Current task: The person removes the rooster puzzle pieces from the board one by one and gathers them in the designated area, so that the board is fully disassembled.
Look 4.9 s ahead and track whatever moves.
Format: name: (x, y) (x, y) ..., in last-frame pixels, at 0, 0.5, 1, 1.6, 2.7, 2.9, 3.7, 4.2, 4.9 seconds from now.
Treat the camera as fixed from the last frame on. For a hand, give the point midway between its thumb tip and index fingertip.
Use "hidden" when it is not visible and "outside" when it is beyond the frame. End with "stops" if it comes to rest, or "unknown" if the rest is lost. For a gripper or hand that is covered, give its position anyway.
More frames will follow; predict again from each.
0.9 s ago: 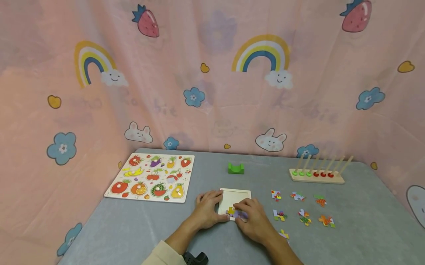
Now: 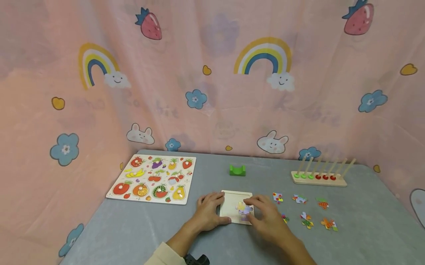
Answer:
yellow and purple jigsaw piece: (244, 208) (268, 210) (290, 215) (309, 228) (312, 244) stops
right hand: (250, 208) (273, 209) (295, 214) (313, 227) (316, 243) (317, 243) (298, 219) (275, 206) (251, 204)

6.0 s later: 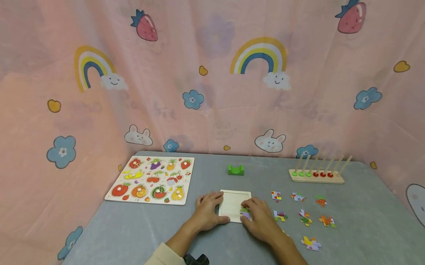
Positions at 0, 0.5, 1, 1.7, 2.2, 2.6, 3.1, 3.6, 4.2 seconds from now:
green and purple jigsaw piece: (245, 213) (245, 214) (245, 212) (258, 208) (276, 211) (293, 214) (314, 223) (333, 236) (335, 243)
right hand: (246, 211) (249, 210) (249, 207) (262, 205) (280, 209) (296, 212) (316, 222) (337, 234) (337, 240)

